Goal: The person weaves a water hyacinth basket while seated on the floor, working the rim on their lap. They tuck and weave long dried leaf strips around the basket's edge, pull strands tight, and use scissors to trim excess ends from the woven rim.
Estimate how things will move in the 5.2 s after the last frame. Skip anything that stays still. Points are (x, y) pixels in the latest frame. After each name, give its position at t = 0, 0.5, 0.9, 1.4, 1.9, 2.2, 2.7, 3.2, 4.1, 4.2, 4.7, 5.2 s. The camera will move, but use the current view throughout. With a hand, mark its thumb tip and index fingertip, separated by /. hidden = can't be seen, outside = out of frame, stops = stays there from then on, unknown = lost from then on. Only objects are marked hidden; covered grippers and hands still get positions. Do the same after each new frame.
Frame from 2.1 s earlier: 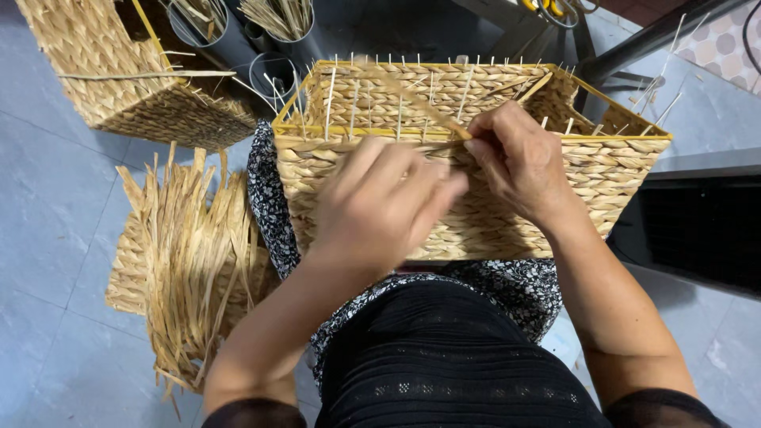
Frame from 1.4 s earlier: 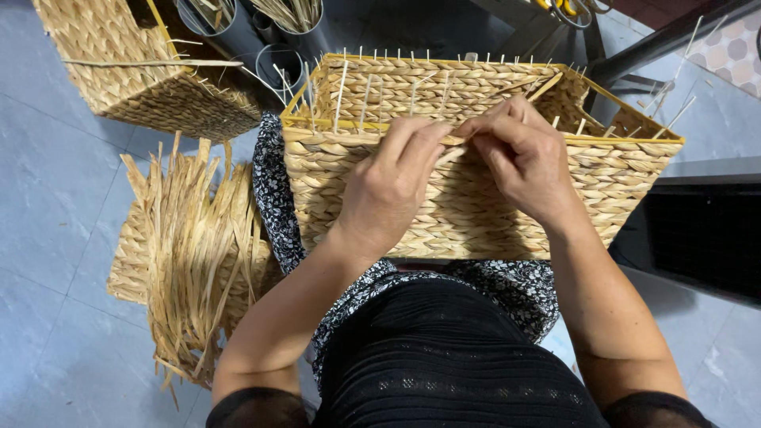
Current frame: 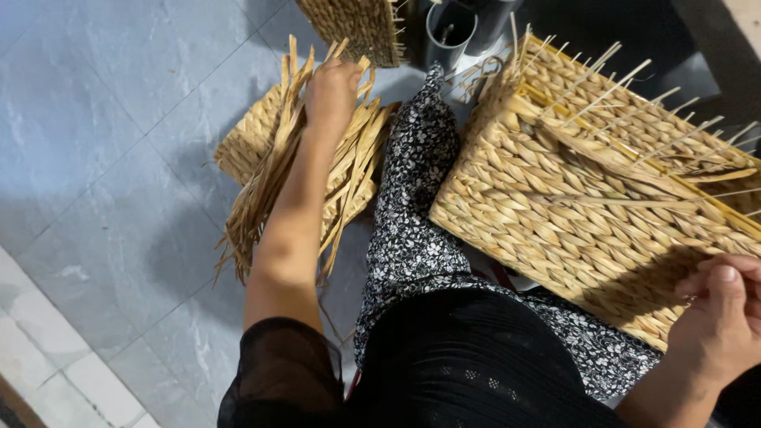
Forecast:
woven basket with yellow wire rim: (601, 196) (601, 196) (601, 196) (635, 230) (634, 224) (630, 226) (632, 226) (634, 228) (631, 229) (634, 228) stops
long dried leaf strip: (327, 101) (365, 77) (430, 114) (558, 189) (543, 167) (536, 167) (539, 166) (536, 176) (503, 183) (513, 185) (575, 206) (496, 204)
short dried leaf strip: (606, 155) (606, 155) (606, 155) (557, 159) (528, 139) (525, 138) (523, 138) (525, 142) (678, 157) (626, 169) (579, 176) (595, 174)
left hand: (365, 71)/(364, 65) (410, 13)/(407, 14) unknown
right hand: (726, 276)/(716, 274) (708, 281)/(706, 280) (704, 286)/(704, 283) (739, 234)/outside (733, 215)/(759, 202) (724, 229)/(735, 236) (708, 237)/(724, 241) (749, 187)/(749, 190) (706, 198)/(720, 200) (698, 195)/(712, 193) (689, 196)/(714, 200) (690, 195)/(710, 199)

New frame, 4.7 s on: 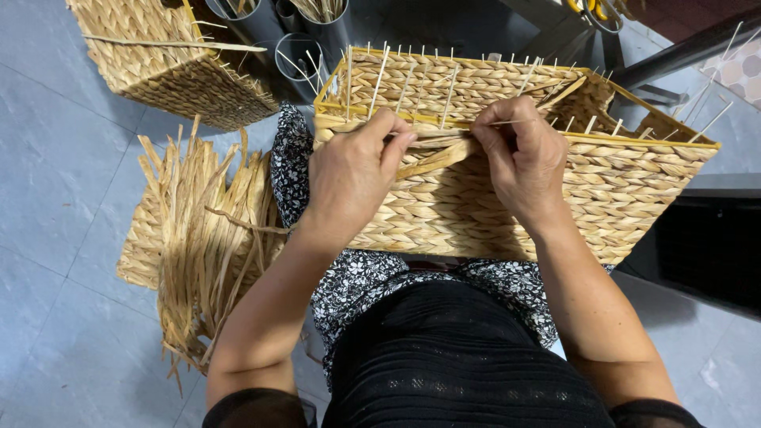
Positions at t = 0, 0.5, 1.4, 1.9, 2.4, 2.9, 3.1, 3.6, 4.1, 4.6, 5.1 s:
long dried leaf strip: (398, 175) (330, 203) (333, 141) (373, 93) (330, 163) (375, 161) (327, 144) (327, 155) (325, 160) (320, 195) (321, 198)
left hand: (413, 133)/(401, 130) (448, 175)/(431, 156) (426, 125)/(414, 104) (439, 109)/(448, 82) (434, 146)/(424, 109) (392, 129)/(381, 121) (424, 168)/(413, 142) (411, 135)/(404, 128) (404, 137)/(393, 122) (421, 128)/(418, 122) (408, 155)/(403, 127)
right hand: (478, 124)/(491, 119) (478, 123)/(490, 119) (455, 125)/(462, 114) (471, 122)/(477, 111) (455, 124)/(454, 118) (452, 119)/(467, 121) (451, 119)/(465, 122) (440, 144)/(439, 122) (435, 123)/(440, 113) (438, 121)/(443, 111) (425, 123)/(427, 119)

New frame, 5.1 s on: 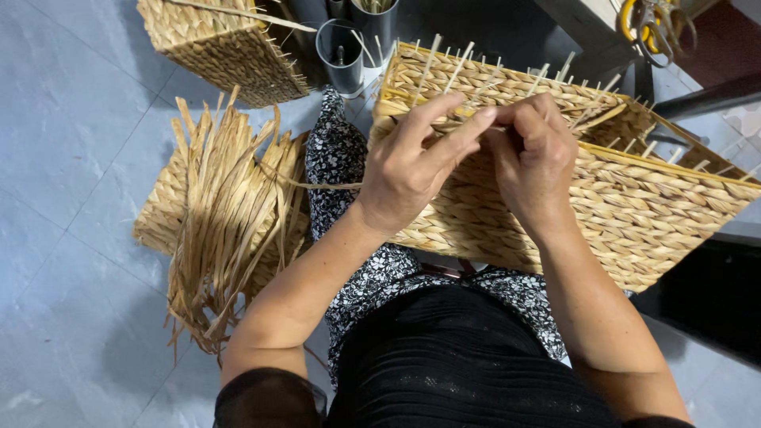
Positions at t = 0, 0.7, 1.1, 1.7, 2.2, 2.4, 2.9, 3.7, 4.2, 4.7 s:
woven basket with yellow wire rim: (545, 169) (512, 171) (536, 169) (536, 169) (536, 169) (536, 169) (545, 172) stops
long dried leaf strip: (351, 187) (408, 168) (409, 168) (409, 168) (409, 168) (409, 168) (409, 168) (331, 185) (350, 172) hidden
long dried leaf strip: hidden hidden (187, 169) (323, 190) (353, 176) (328, 162) (348, 129) (335, 125) (341, 106) (321, 111)
left hand: (474, 153)/(481, 123) (354, 126)/(351, 110) (199, 149)/(186, 156) (323, 193)/(326, 180) (355, 182)/(356, 162) (468, 189)/(477, 163) (496, 122)/(496, 110) (478, 128)/(484, 110) (479, 127)/(477, 120) (461, 116)/(458, 101)
right hand: (490, 123)/(496, 120) (508, 124)/(521, 114) (550, 162)/(552, 156) (444, 207)/(450, 174) (489, 190)/(492, 186) (483, 189)/(483, 181) (509, 128)/(523, 129) (505, 122)/(514, 124) (512, 87)/(523, 91) (476, 117)/(483, 101)

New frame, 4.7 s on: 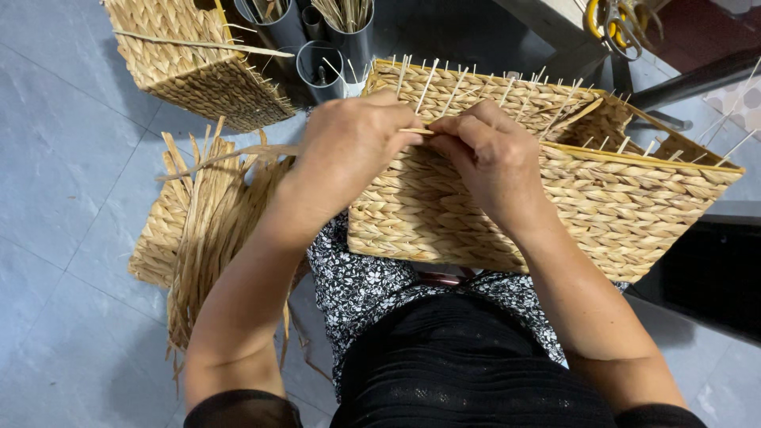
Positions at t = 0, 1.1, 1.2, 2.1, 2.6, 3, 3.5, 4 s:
long dried leaf strip: hidden (325, 149) (388, 129) (311, 153) (313, 166) (314, 175) (316, 187) (368, 130)
long dried leaf strip: (285, 150) (287, 174) (284, 172) (282, 142) (260, 122) (349, 11) (268, 72) (267, 126)
left hand: (423, 141)/(419, 126) (415, 145)/(409, 113) (401, 136)/(383, 106) (409, 138)/(413, 125) (416, 141)/(397, 124) (414, 107)/(416, 102) (399, 126)/(411, 130) (384, 137)/(366, 130)
right hand: (438, 139)/(442, 125) (446, 126)/(440, 118) (445, 131)/(438, 121) (465, 111)/(465, 107) (423, 123)/(430, 114) (433, 121)/(440, 108) (434, 113)/(437, 109) (427, 122)/(438, 117)

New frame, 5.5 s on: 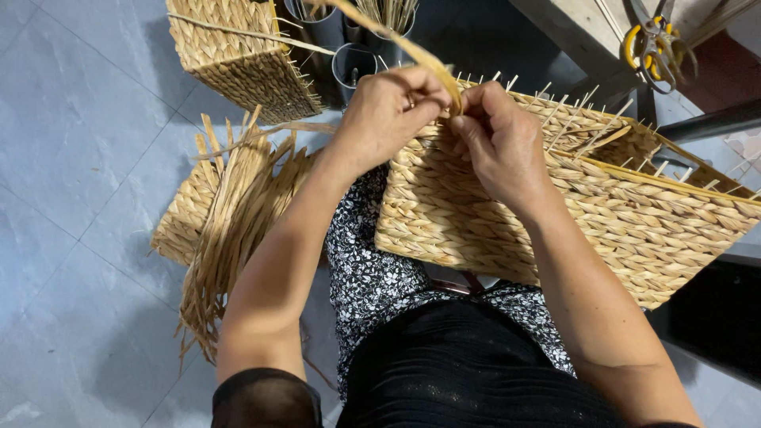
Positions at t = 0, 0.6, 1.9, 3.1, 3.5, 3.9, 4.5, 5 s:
woven basket with yellow wire rim: (559, 190) (560, 190) (558, 188) (568, 191) (576, 189) (576, 182) (575, 177) (575, 172)
long dried leaf strip: (312, 126) (398, 129) hidden hidden (450, 128) stops
long dried leaf strip: (386, 33) (303, 142) (346, 45) (231, 117) (248, 157) (232, 167) (377, 158) (396, 133)
left hand: (434, 98)/(440, 95) (405, 126)/(387, 111) (409, 141)/(399, 135) (429, 127)/(422, 117) (429, 126)/(419, 115) (431, 127)/(423, 112) (435, 122)/(428, 107) (432, 119)/(427, 104)
right hand: (458, 119)/(462, 115) (444, 123)/(451, 115) (427, 124)/(428, 113) (442, 114)/(428, 113) (437, 118)/(426, 119) (439, 115)/(435, 115) (454, 107)/(439, 93) (453, 104)/(439, 95)

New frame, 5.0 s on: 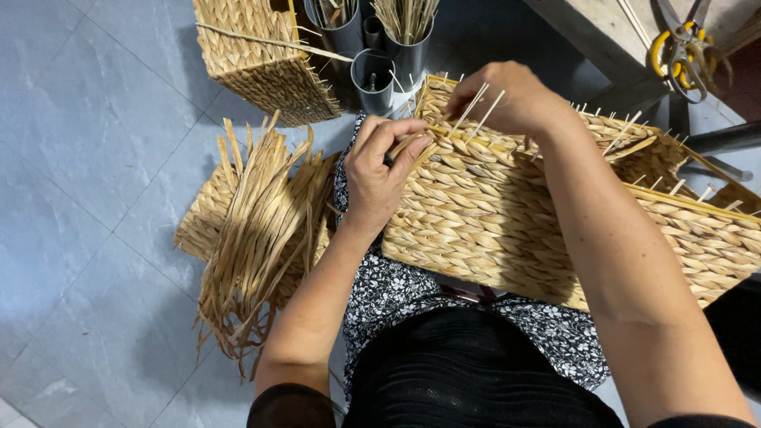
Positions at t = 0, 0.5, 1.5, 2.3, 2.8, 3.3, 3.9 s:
woven basket with yellow wire rim: (568, 200) (565, 198) (568, 197) (569, 195) (582, 196) (610, 205) (636, 189)
long dried leaf strip: (395, 151) (397, 136) (400, 124) (280, 120) (309, 121) (329, 112) (329, 112)
left hand: (428, 140)/(423, 126) (401, 136)/(405, 126) (400, 130)/(400, 126) (293, 108)/(324, 88) (362, 105)/(383, 111) (366, 155)/(366, 145) (459, 166)/(484, 148)
right hand: (455, 121)/(443, 112) (453, 118)/(441, 114) (419, 130)/(422, 134) (431, 99)/(432, 103) (533, 5)/(521, 7) outside outside

